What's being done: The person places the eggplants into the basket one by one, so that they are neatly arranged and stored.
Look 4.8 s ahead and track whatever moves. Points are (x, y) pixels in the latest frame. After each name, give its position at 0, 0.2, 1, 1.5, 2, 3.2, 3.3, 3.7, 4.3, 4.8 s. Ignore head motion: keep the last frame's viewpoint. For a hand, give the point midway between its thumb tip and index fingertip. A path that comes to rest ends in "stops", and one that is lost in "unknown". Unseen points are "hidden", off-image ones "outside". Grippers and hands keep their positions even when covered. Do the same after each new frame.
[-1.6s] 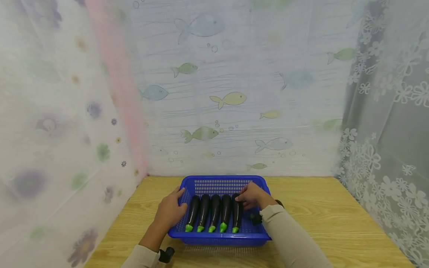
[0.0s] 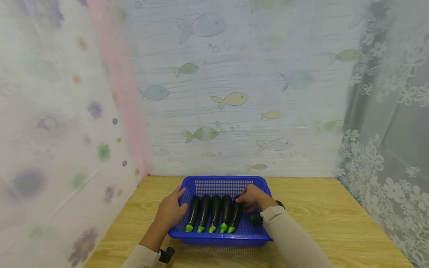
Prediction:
dark purple eggplant with green stem: hidden hidden (285, 222) (285, 222) (285, 222) (286, 222) (286, 222) (294, 223) (296, 215) (294, 203)
right hand: (237, 199) (238, 198) (243, 184) (259, 180) (274, 188) (278, 207) (280, 207) (287, 207) (291, 198) (289, 184)

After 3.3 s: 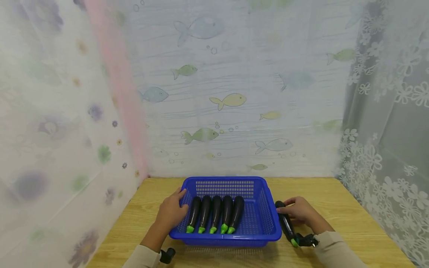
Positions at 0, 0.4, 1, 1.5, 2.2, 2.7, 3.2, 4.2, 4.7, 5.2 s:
dark purple eggplant with green stem: (286, 222) (293, 223) (295, 215) (292, 203) (276, 195) (264, 197) (252, 197) (246, 210) (246, 212) hidden
right hand: (279, 207) (287, 207) (290, 198) (289, 184) (272, 178) (260, 181) (252, 182) (246, 196) (247, 198) unknown

